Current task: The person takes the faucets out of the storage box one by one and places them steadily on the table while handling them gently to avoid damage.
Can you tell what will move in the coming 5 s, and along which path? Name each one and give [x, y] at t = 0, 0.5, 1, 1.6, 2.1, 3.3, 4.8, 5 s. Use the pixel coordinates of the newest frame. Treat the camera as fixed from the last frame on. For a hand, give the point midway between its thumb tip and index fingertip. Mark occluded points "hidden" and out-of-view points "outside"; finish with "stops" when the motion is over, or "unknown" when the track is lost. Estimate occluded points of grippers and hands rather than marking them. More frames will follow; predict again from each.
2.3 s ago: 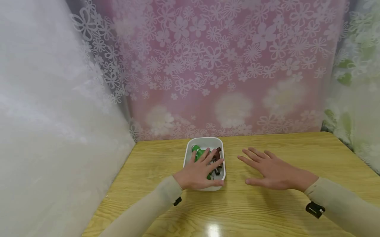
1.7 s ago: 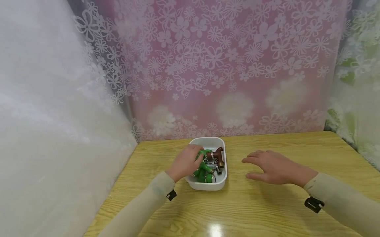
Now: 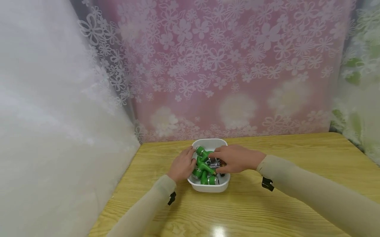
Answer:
green faucet: [203, 167] [203, 167] [200, 167] [199, 167] [200, 167] [215, 156] [236, 150] [239, 149]
right hand: [216, 164] [209, 163] [202, 166] [201, 168] [202, 168] [217, 155] [237, 148] [240, 148]

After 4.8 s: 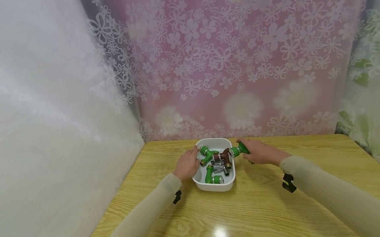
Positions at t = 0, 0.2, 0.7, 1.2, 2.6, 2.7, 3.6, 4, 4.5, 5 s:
green faucet: [242, 149] [244, 149] [248, 153] [247, 157] [243, 158] stops
right hand: [242, 148] [245, 148] [249, 151] [249, 155] [243, 157] [243, 158] [243, 153] [235, 149] [222, 151] [218, 152]

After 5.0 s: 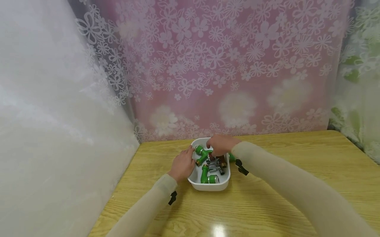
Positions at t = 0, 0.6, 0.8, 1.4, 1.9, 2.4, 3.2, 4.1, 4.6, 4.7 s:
brown faucet: [220, 159] [220, 158] [220, 158] [220, 158] [219, 158] [219, 158] [217, 157] [227, 153] [240, 152] [242, 152]
right hand: [213, 152] [214, 156] [214, 156] [215, 157] [214, 155] [215, 155] [213, 155] [223, 152] [236, 150] [238, 150]

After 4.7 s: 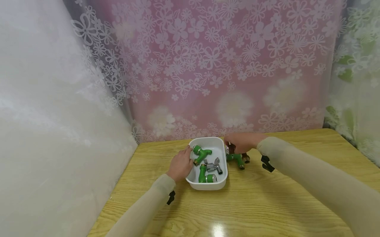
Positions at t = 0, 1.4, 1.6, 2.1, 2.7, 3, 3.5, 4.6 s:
brown faucet: [239, 151] [255, 155] [255, 155] [253, 156] [253, 156] [253, 157] [253, 156] hidden
right hand: [235, 149] [250, 153] [250, 153] [249, 153] [249, 153] [249, 154] [248, 152] [217, 147]

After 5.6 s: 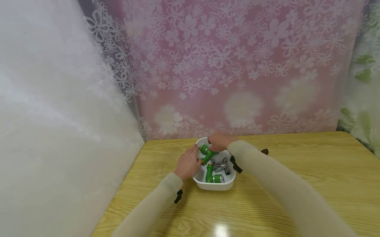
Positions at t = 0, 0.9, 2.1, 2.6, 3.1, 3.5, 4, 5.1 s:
green faucet: [208, 154] [207, 153] [208, 154] [209, 153] [212, 151] [216, 149] [226, 150] [259, 154]
right hand: [213, 147] [212, 153] [213, 154] [212, 153] [214, 151] [218, 149] [229, 151] [263, 153]

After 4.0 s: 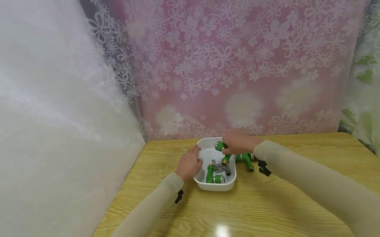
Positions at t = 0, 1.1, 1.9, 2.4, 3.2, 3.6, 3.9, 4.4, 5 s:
green faucet: [226, 150] [260, 154] [280, 157] [284, 159] stops
right hand: [229, 151] [264, 154] [282, 157] [286, 160] [284, 160] [282, 159] [282, 158] [282, 158] [272, 153]

